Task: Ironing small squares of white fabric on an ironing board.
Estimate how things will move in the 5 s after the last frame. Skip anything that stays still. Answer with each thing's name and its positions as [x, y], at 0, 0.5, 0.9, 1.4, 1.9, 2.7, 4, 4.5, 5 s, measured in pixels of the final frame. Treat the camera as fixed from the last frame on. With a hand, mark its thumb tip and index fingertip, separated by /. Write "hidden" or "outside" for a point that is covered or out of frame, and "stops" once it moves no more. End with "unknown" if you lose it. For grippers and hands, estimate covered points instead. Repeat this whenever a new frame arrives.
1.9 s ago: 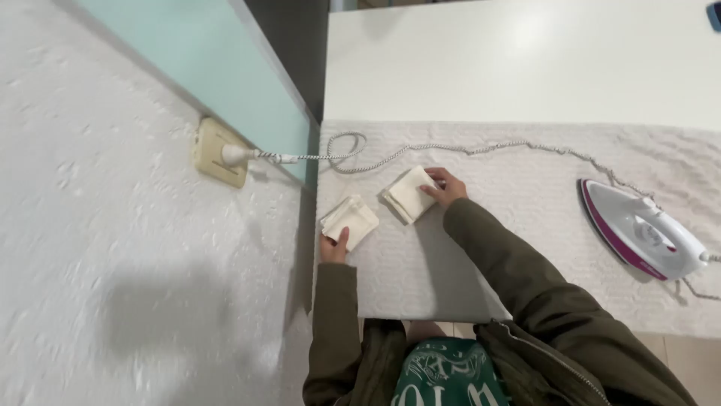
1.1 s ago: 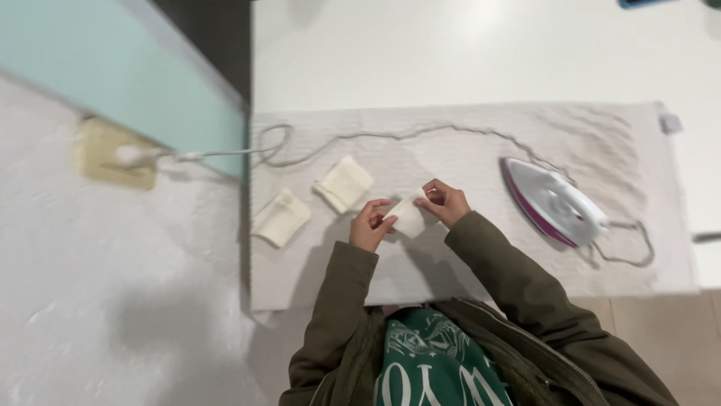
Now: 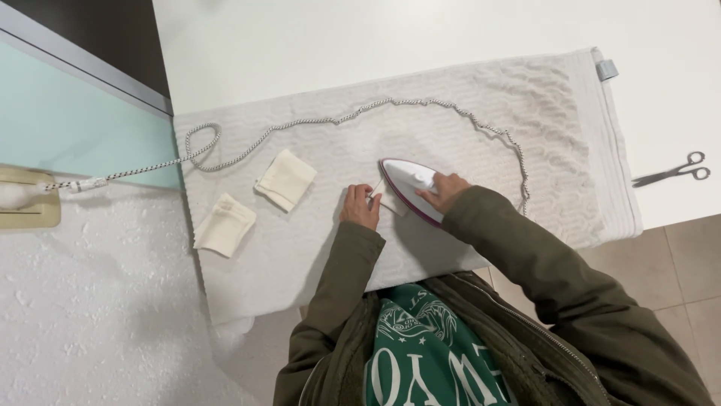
white and magenta iron: [417, 187] [406, 191] [409, 195] [405, 198] [401, 198] [399, 195] [402, 188] [406, 181] [408, 176]
small white fabric square: [390, 197] [377, 199] [407, 183] [407, 183] [407, 183] [407, 183] hidden [387, 191] [393, 190]
left hand: [379, 196]/[369, 191] [372, 199]/[368, 192] [363, 208]/[364, 205] [365, 208]/[365, 204] [365, 209]/[367, 204] [367, 208]/[368, 203] [366, 208]/[368, 204] [387, 223]/[394, 206] [389, 224]/[398, 209]
right hand: [417, 191]/[437, 187] [407, 197]/[425, 192] [410, 199]/[428, 194] [406, 204]/[427, 198] [402, 204]/[423, 201] [402, 201]/[421, 195] [403, 192]/[422, 189] [407, 185]/[429, 183] [411, 180]/[433, 179]

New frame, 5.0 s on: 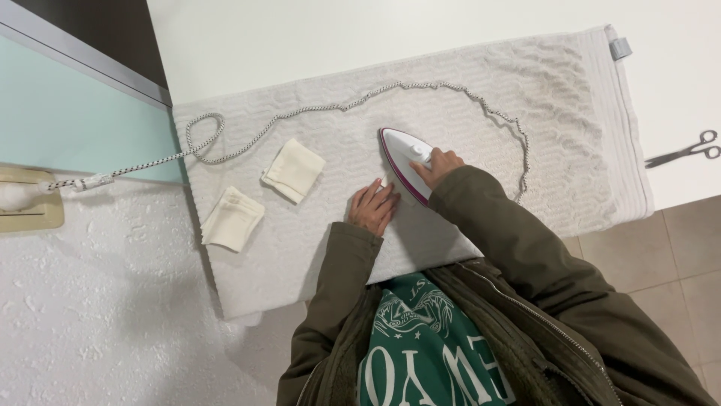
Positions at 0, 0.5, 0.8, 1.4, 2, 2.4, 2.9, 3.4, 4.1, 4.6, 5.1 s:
white and magenta iron: [409, 161] [414, 158] [413, 156] [416, 156] [424, 158] [445, 162] [407, 178] [397, 175] [399, 174] [405, 171] [412, 163]
small white fabric square: [390, 183] [395, 182] [396, 183] [398, 181] [399, 178] [404, 175] hidden hidden hidden hidden [391, 184]
left hand: [389, 211]/[398, 196] [392, 212]/[404, 197] [399, 218]/[413, 200] [401, 217]/[413, 199] [403, 218]/[411, 203] [404, 218]/[412, 202] [377, 201]/[349, 178] [377, 199]/[350, 176] [377, 199]/[350, 175] [385, 212]/[379, 181] [387, 210]/[380, 181]
right hand: [412, 166]/[434, 164] [415, 161]/[437, 161] [415, 160]/[437, 159] [418, 159]/[441, 158] [425, 160]/[448, 160] [447, 163]/[470, 164] [409, 182]/[430, 175] [401, 180]/[421, 174] [402, 178]/[424, 174] [406, 173]/[430, 169] [412, 165]/[436, 164]

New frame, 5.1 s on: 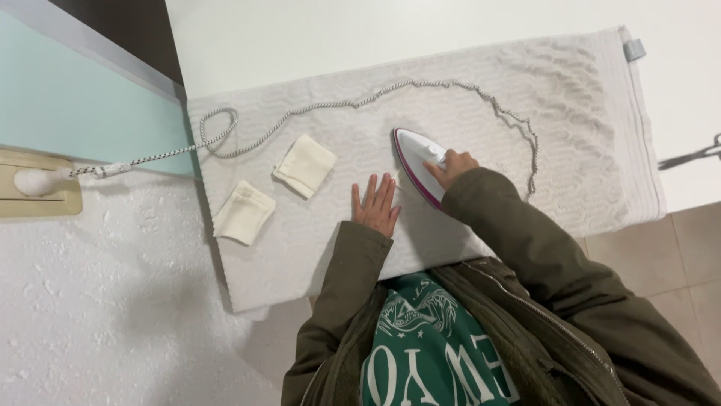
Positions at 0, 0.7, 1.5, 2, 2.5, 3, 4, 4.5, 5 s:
white and magenta iron: [424, 162] [428, 157] [480, 178] [471, 171] [414, 181] [406, 175] [407, 181] [410, 174] [416, 167]
small white fabric square: [402, 183] [413, 187] [418, 181] [406, 181] [397, 192] stops
left hand: [398, 209]/[392, 180] [398, 208]/[405, 183] [410, 205]/[422, 199] [376, 178]/[381, 173] [374, 196]/[366, 176] [372, 206]/[375, 194] stops
right hand: [424, 164]/[447, 164] [429, 154]/[452, 156] [480, 173]/[503, 177] [470, 175]/[493, 179] [416, 185]/[437, 180] [408, 180]/[429, 176] [409, 184]/[429, 180] [411, 179]/[432, 174] [418, 170]/[441, 168]

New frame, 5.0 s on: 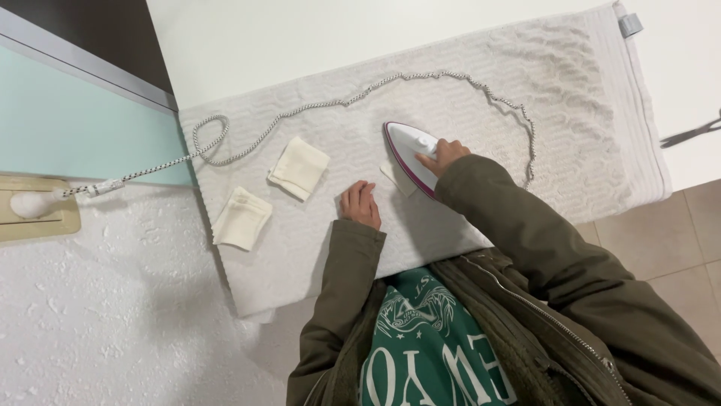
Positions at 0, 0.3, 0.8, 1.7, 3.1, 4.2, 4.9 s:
white and magenta iron: [415, 156] [421, 154] [467, 162] [483, 167] [430, 198] [426, 206] [427, 207]
small white fabric square: [398, 177] [398, 174] [408, 170] [381, 144] stops
small white fabric square: [301, 167] [301, 167] [301, 167] [290, 172] [405, 211] [430, 178] [430, 178]
left hand: [371, 198]/[373, 185] [382, 180]/[376, 166] [399, 163]/[386, 158] [323, 174]/[311, 164] [394, 204]/[392, 212] [376, 214]/[372, 221] [375, 214]/[370, 222]
right hand: [417, 158]/[440, 155] [421, 155]/[446, 154] [468, 159]/[492, 163] [479, 161]/[507, 164] [432, 206]/[452, 199] [428, 214]/[451, 206] [429, 215]/[452, 206]

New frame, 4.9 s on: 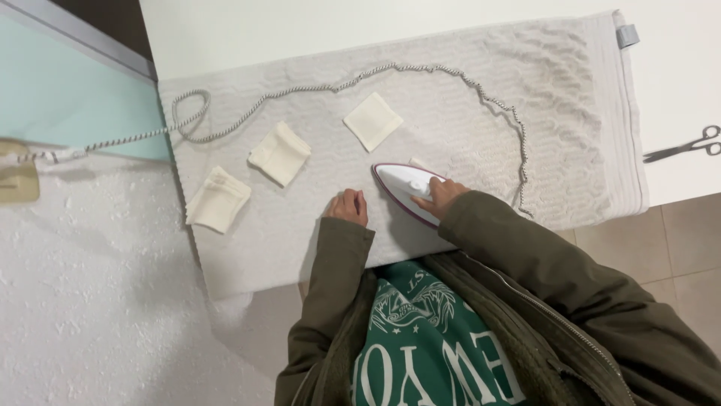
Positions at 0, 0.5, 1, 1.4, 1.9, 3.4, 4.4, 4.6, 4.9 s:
white and magenta iron: [412, 192] [412, 188] [414, 177] [425, 175] [429, 173] [420, 192] [418, 194] [422, 188] [427, 187]
small white fabric square: [417, 162] [417, 162] [413, 179] [409, 197] [411, 197] [415, 171] stops
left hand: [359, 193]/[354, 202] [359, 193]/[354, 200] [387, 211]/[392, 194] [386, 211]/[392, 196] [386, 211]/[392, 197] [379, 206]/[381, 196] stops
right hand: [414, 200]/[437, 193] [414, 196]/[437, 193] [417, 184]/[440, 182] [428, 179]/[451, 175] [431, 177]/[455, 172] [425, 202]/[446, 194] [420, 204]/[444, 195] [423, 197]/[445, 195] [429, 193]/[451, 188]

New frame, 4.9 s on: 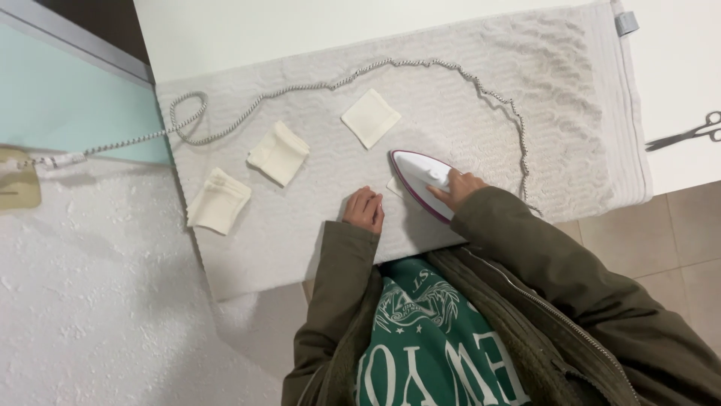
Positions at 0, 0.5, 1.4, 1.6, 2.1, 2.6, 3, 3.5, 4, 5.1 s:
white and magenta iron: [427, 183] [419, 177] [472, 153] [470, 149] [472, 146] [480, 151] [481, 158] [481, 163] [477, 164] [432, 187]
small white fabric square: [395, 186] [395, 186] [424, 171] [412, 162] [376, 108] [367, 116] stops
small white fabric square: [278, 153] [278, 153] [278, 153] [278, 153] [278, 153] [278, 153] [282, 143] [277, 152] [382, 168] [404, 195]
left hand: [378, 204]/[379, 196] [377, 204]/[379, 197] [399, 182]/[390, 183] [391, 177]/[379, 167] [364, 110]/[371, 101] [311, 114]/[309, 98] [276, 142]/[269, 128] [302, 161]/[296, 158] [359, 167]/[362, 167] [392, 180]/[383, 187]
right hand: [428, 189]/[451, 184] [421, 186]/[444, 179] [474, 151]/[500, 153] [472, 150]/[497, 153] [473, 148]/[497, 150] [480, 151]/[503, 153] [480, 154]/[506, 156] [479, 159]/[506, 159] [474, 162]/[501, 163] [431, 193]/[455, 191]

